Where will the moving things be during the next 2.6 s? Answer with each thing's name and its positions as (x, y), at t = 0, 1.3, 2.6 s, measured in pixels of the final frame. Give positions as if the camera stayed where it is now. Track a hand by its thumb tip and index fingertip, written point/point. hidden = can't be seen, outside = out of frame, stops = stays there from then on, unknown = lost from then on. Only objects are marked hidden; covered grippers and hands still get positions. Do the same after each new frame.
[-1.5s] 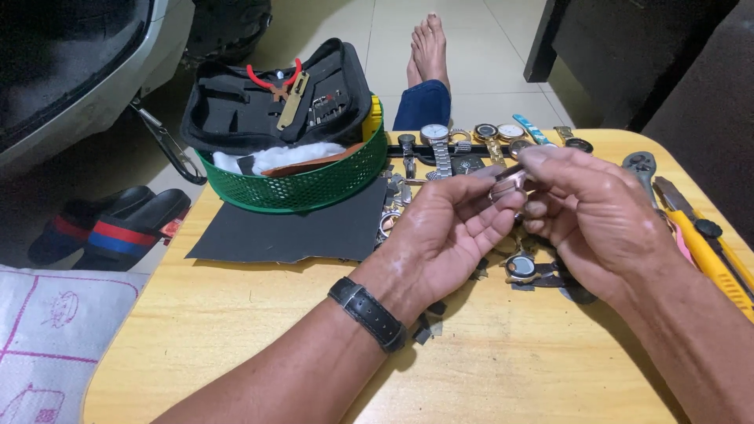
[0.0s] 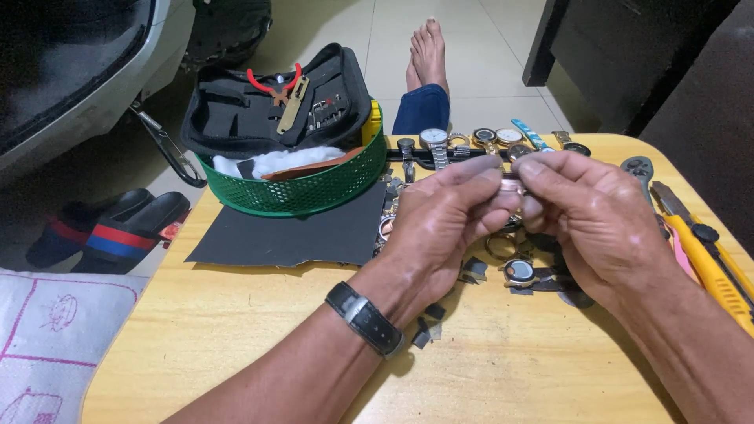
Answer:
rose-gold metal watch case: (509, 188) (501, 189) (531, 178)
left hand: (493, 176)/(494, 156) (487, 169)/(487, 151) (520, 204)/(524, 135)
right hand: (534, 170)/(520, 168) (516, 180)/(502, 164) (555, 148)/(546, 161)

